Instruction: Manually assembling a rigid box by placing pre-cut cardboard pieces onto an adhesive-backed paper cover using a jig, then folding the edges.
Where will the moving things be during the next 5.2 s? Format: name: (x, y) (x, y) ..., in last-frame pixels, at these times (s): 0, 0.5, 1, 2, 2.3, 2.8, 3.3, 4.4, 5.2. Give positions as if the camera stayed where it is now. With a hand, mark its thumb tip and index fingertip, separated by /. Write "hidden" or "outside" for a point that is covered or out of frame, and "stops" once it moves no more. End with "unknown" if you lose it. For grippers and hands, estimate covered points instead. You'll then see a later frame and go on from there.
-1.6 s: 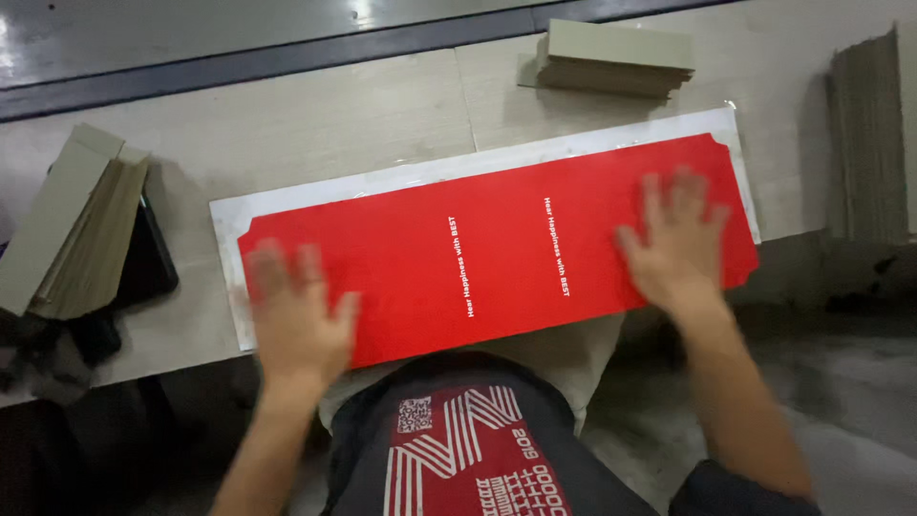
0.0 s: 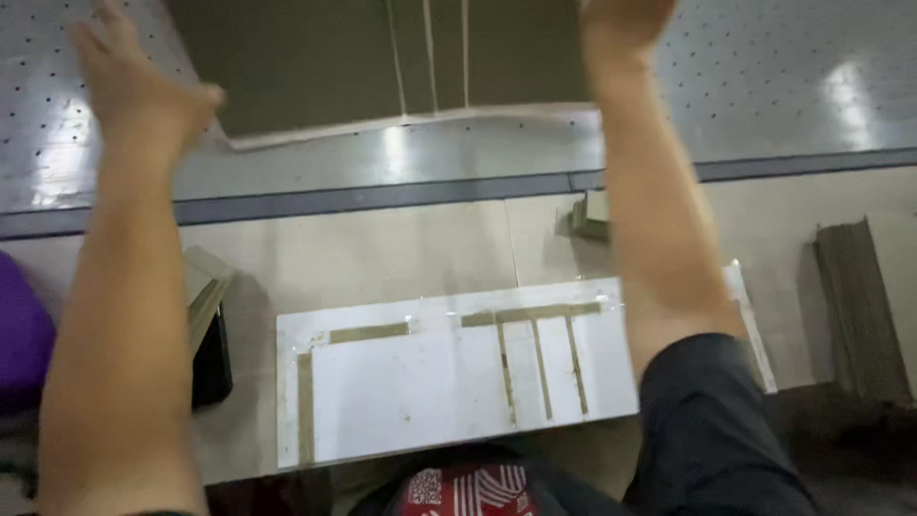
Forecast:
red paper cover with cardboard backing: (394, 50) (363, 84) (363, 84) (363, 84) (363, 84) (363, 84) (363, 84) hidden hidden
large grey cardboard panel: (898, 301) hidden hidden (654, 381) (655, 374) (656, 363) (655, 367) (656, 378) (656, 378)
large grey cardboard panel: hidden hidden hidden outside outside outside outside (451, 451) (411, 408)
left hand: (221, 100)/(108, 10) (282, 482)/(275, 405) (569, 466)/(582, 417) (569, 426)/(560, 388) (612, 452)/(612, 394) (619, 449)/(615, 394) (587, 406)/(610, 387) outside/(367, 506) (393, 482)/(411, 435)

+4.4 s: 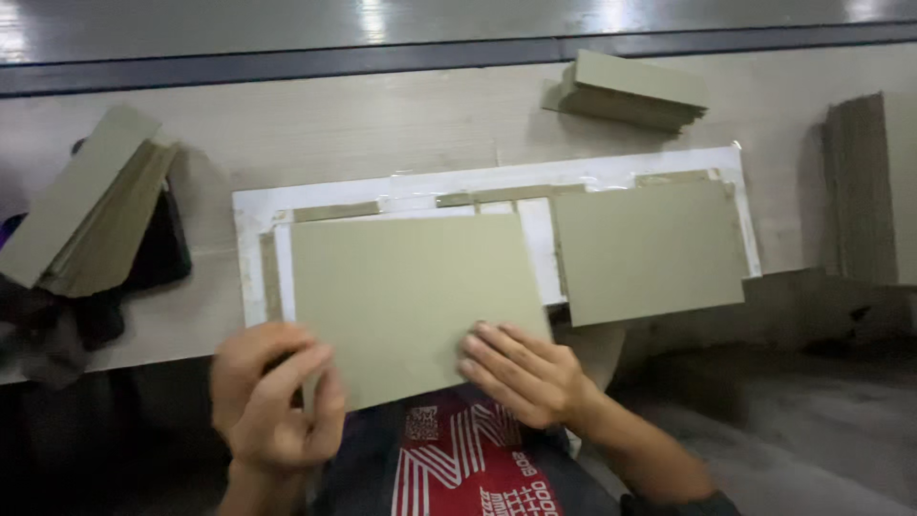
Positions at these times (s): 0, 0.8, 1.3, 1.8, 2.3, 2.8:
large grey cardboard panel: (415, 304) (382, 283) (381, 281) (386, 282) stops
narrow grey cardboard strip: (640, 79) (640, 79) (640, 79) (640, 79) (636, 81) (649, 100)
left hand: (333, 371)/(328, 361) (370, 363)/(386, 316) (373, 367)/(381, 312) (374, 323)/(363, 281) (371, 292)/(359, 247) (435, 302)/(439, 258)
right hand: (480, 369)/(467, 366) (431, 359)/(412, 344) (430, 350)/(409, 341) (631, 166)/(633, 132) (674, 121)/(670, 121) (655, 178)/(680, 155)

